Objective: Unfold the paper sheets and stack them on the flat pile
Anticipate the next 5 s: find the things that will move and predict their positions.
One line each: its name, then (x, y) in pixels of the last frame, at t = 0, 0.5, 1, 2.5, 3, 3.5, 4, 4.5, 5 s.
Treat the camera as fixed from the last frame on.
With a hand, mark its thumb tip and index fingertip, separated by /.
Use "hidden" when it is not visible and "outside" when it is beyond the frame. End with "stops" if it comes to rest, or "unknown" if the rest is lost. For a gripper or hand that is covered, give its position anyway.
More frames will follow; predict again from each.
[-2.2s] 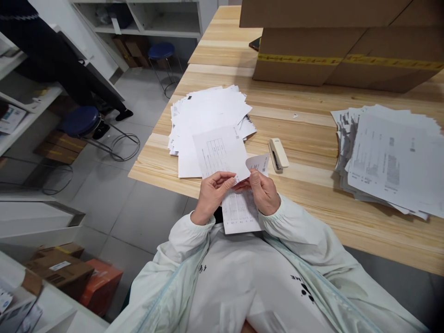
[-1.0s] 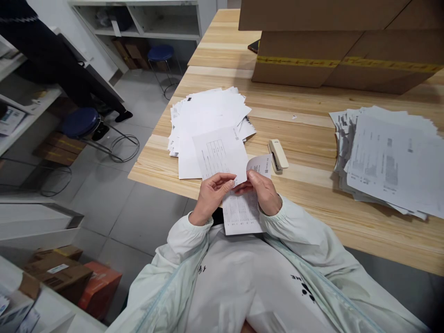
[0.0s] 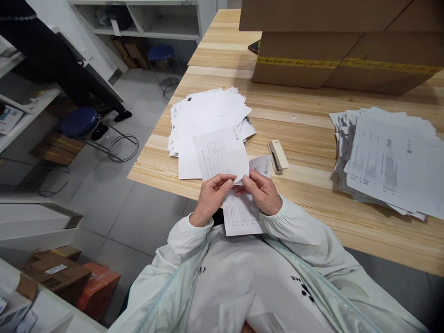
printed paper sheet with dense text: (243, 206) (263, 188) (298, 197) (267, 183) (291, 198) (308, 208) (322, 216) (313, 206) (317, 208)
paper sheet with printed table: (221, 154) (221, 154) (221, 154) (221, 154) (222, 157) (215, 136) stops
left hand: (236, 180)/(237, 180) (214, 170)/(215, 178) (208, 166)/(209, 167) (248, 184)/(233, 176) (253, 201)/(262, 189) (228, 167)/(242, 162) (300, 210)/(289, 182) (295, 211)/(295, 196) (293, 207)/(294, 193)
right hand: (243, 176)/(239, 185) (281, 181)/(281, 191) (350, 159)/(353, 189) (271, 185)/(271, 174) unknown

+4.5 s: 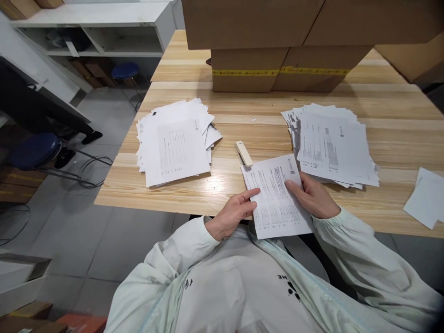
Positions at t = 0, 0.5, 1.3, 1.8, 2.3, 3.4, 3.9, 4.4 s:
printed paper sheet with dense text: (276, 197) (277, 198) (261, 198) (293, 170) (321, 146) stops
paper sheet with printed table: (179, 149) (179, 149) (179, 149) (179, 149) (181, 148) (235, 147) (223, 144) (221, 204)
blank white paper sheet: hidden hidden hidden hidden hidden (172, 148) (163, 153) (201, 174)
left hand: (262, 204)/(262, 191) (260, 201)/(261, 188) (238, 248)/(258, 218) (226, 204)/(236, 182) (207, 176)/(195, 162) (185, 179)/(174, 161) (149, 165)/(156, 162) (199, 202)/(211, 184)
right hand: (288, 182)/(288, 183) (245, 134)/(242, 137) (293, 165)/(277, 164) unknown

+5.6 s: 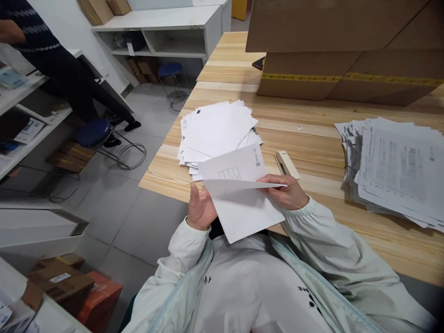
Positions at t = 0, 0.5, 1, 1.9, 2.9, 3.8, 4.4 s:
paper sheet with printed table: (232, 168) (232, 192) (233, 190) hidden hidden hidden hidden
blank white paper sheet: (246, 205) (326, 136) (281, 197) (269, 180) (321, 206) (327, 221) (328, 229)
left hand: (193, 178)/(219, 172) (210, 181)/(220, 172) (214, 178)/(224, 170) (247, 181)/(253, 169) (293, 226)/(287, 191) (319, 229)/(310, 207) (310, 220)/(305, 202)
right hand: (259, 189)/(255, 189) (319, 159)/(302, 164) (286, 163)/(289, 179) (266, 185)/(265, 180) (330, 199)/(334, 189) (342, 212)/(342, 196) (294, 166)/(284, 162)

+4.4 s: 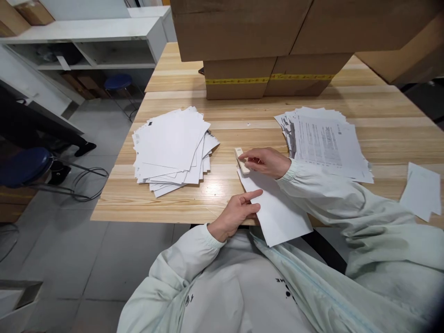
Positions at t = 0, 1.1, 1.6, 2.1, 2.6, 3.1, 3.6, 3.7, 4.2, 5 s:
blank white paper sheet: (279, 211) (258, 206) (289, 176) (321, 144) stops
blank white paper sheet: hidden hidden (168, 138) (168, 138) (165, 137) (165, 139) (164, 140) (165, 139) (164, 141) (150, 152)
left hand: (265, 208)/(262, 191) (244, 246)/(252, 215) (196, 173)/(197, 165) (188, 167)/(184, 155) (181, 166)/(183, 157) (169, 162)/(175, 157) (179, 166)/(181, 160) (186, 168)/(183, 160) (178, 164)/(180, 165) (179, 167)/(181, 172)
right hand: (246, 161)/(239, 159) (291, 191)/(278, 178) unknown

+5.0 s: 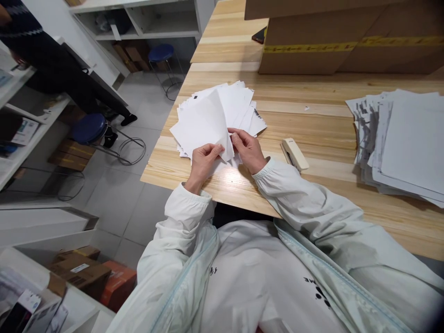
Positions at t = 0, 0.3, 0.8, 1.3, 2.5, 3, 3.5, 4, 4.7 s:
blank white paper sheet: (203, 124) (202, 123) (199, 123) (199, 122) (200, 124) (201, 123) (202, 126) (217, 149) (282, 187)
left hand: (224, 145)/(223, 151) (227, 152)/(223, 151) (229, 151)/(225, 151) (228, 155)/(225, 151) (227, 157)/(225, 156) (233, 159)/(225, 155) (218, 151)/(216, 152) (237, 190)/(241, 198) (247, 175)/(232, 161)
right hand: (231, 133)/(226, 131) (228, 139)/(226, 137) (223, 143)/(226, 138) (224, 139)/(226, 139) (230, 144)/(228, 142) (230, 143)/(229, 143) (229, 150)/(231, 137) (263, 135)/(255, 129) (292, 185)/(295, 164)

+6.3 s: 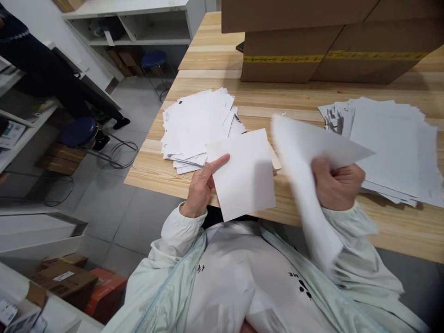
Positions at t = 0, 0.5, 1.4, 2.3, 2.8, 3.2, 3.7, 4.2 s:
blank white paper sheet: hidden (277, 173) (260, 169) (299, 195) (307, 205) (305, 207) (304, 219) (289, 208)
blank white paper sheet: (243, 174) (261, 147) hidden hidden hidden hidden hidden hidden
left hand: (207, 162)/(226, 158) (230, 179)/(219, 148) (230, 171)/(222, 147) (267, 212)/(275, 196) (283, 213)/(291, 207) (279, 205)/(288, 198) (277, 202)/(286, 194) (263, 200)/(275, 198)

